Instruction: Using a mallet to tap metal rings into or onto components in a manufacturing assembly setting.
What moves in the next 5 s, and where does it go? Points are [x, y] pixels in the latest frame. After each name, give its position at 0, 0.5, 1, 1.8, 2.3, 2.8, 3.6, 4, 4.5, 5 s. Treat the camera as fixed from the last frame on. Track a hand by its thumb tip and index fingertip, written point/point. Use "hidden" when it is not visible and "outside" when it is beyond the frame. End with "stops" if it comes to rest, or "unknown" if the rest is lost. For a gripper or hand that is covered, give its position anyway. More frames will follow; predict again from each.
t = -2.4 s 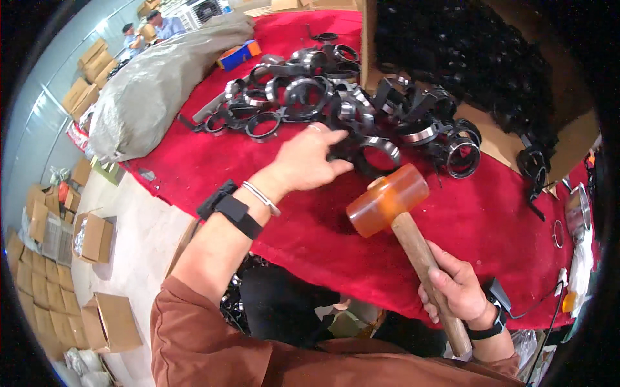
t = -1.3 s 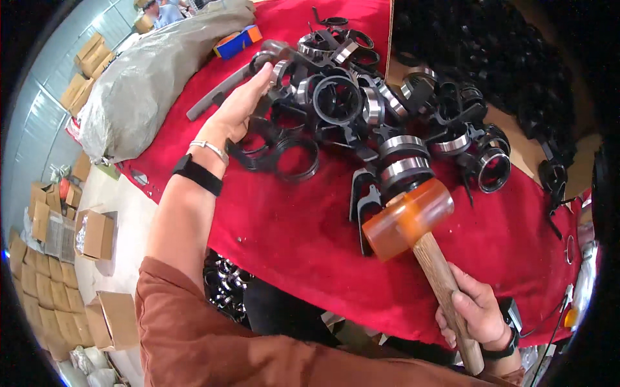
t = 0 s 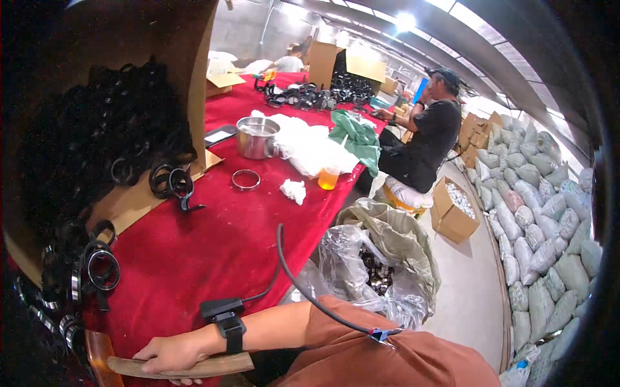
orange mallet with wooden handle: [126, 367] [122, 362] [120, 360] [121, 361] [117, 357] [95, 362] [166, 342] [158, 347] [152, 349] [154, 350]
right hand: [147, 369]/[130, 365] [137, 359]/[128, 361] [147, 378]/[139, 366] [147, 377]/[143, 366] [144, 375]/[140, 364] outside/[126, 366] [201, 364]/[209, 355] [196, 367]/[203, 361] [190, 365]/[195, 362] [190, 365]/[193, 360]

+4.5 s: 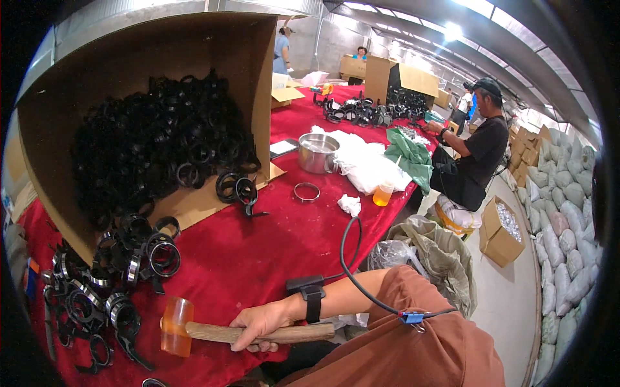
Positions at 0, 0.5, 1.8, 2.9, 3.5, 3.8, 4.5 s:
orange mallet with wooden handle: [200, 331] [202, 332] [202, 382] [145, 372] [167, 351] [190, 381] [195, 299]
black holder with metal ring: [154, 383] outside [158, 385] outside outside outside hidden
right hand: [234, 348]/[237, 347] [233, 348]/[236, 346] [250, 386]/[209, 379] [185, 383]/[155, 359] outside/[202, 364] outside/[205, 384] [240, 324]/[220, 296]

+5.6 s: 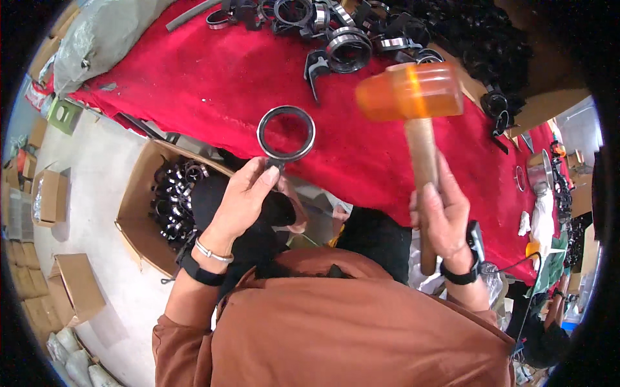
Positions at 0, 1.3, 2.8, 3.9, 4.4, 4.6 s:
orange mallet with wooden handle: [418, 121] [292, 96] [353, 101] [343, 174] [436, 135] [428, 131]
black holder with metal ring: [286, 135] [295, 135] [278, 136] [256, 140] hidden hidden
left hand: [275, 169]/[281, 168] [272, 155]/[276, 172] [261, 158]/[269, 166] [241, 164]/[248, 175] [232, 109]/[217, 112] [314, 89]/[292, 90]
right hand: [422, 188]/[432, 149] [338, 136]/[333, 83] [369, 184]/[372, 139] [356, 228]/[367, 187] [432, 195]/[446, 159] [428, 194]/[440, 157]

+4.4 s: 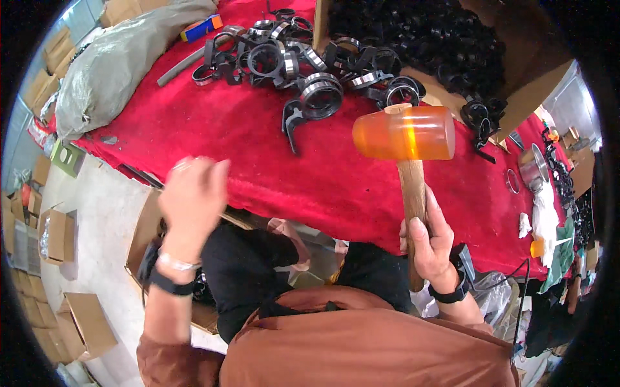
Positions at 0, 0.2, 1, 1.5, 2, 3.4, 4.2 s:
orange mallet with wooden handle: [410, 162] [401, 160] [403, 156] [314, 212] [273, 127] [286, 141] [382, 180]
black holder with metal ring: [320, 100] [313, 97] [259, 169] [258, 177] [260, 177] [250, 187] [168, 215]
left hand: [216, 167]/[203, 170] [289, 137]/[269, 140] [243, 203]/[242, 206] [247, 206]/[256, 216] [249, 206]/[255, 213] [232, 213]/[241, 219] [162, 241]/[174, 238]
right hand: [413, 221]/[423, 183] [408, 220]/[416, 182] [409, 218]/[414, 181] [352, 257]/[348, 219] [314, 222]/[303, 166] [322, 180]/[316, 147] [399, 239]/[402, 199]

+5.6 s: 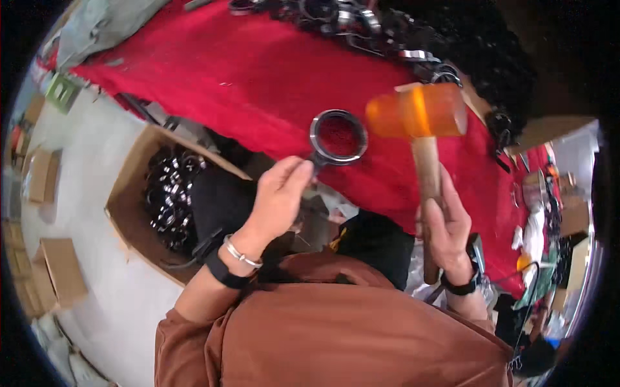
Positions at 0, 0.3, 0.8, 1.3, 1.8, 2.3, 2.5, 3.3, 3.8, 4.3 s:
orange mallet with wooden handle: [423, 140] [398, 186] [347, 130] [345, 90] [396, 63] [402, 139] [443, 123] [467, 144] [442, 149] [448, 157]
black holder with metal ring: [337, 138] [340, 129] [344, 135] [334, 132] [334, 133] [337, 132] [335, 131] [323, 133] [326, 137] [376, 171]
left hand: [309, 163]/[317, 176] [315, 156]/[319, 173] [311, 154]/[316, 170] [306, 158]/[311, 173] [301, 156]/[307, 171] [299, 154]/[306, 164] [295, 154]/[302, 166] [288, 164]/[300, 169] [291, 168]/[305, 166] [336, 210]/[348, 207]
right hand: [433, 204]/[441, 166] [405, 232]/[423, 197] [377, 194]/[385, 144] [383, 144]/[382, 99] [421, 135]/[416, 101] [410, 200]/[415, 166] [445, 198]/[450, 159] [465, 191]/[465, 168] [441, 189]/[441, 177] [400, 160]/[388, 143]

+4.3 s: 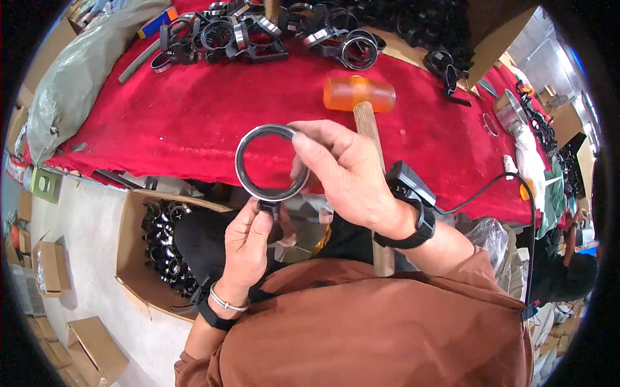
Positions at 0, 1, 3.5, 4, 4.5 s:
right hand: [292, 145]/[286, 134] [320, 161]/[309, 146] unknown

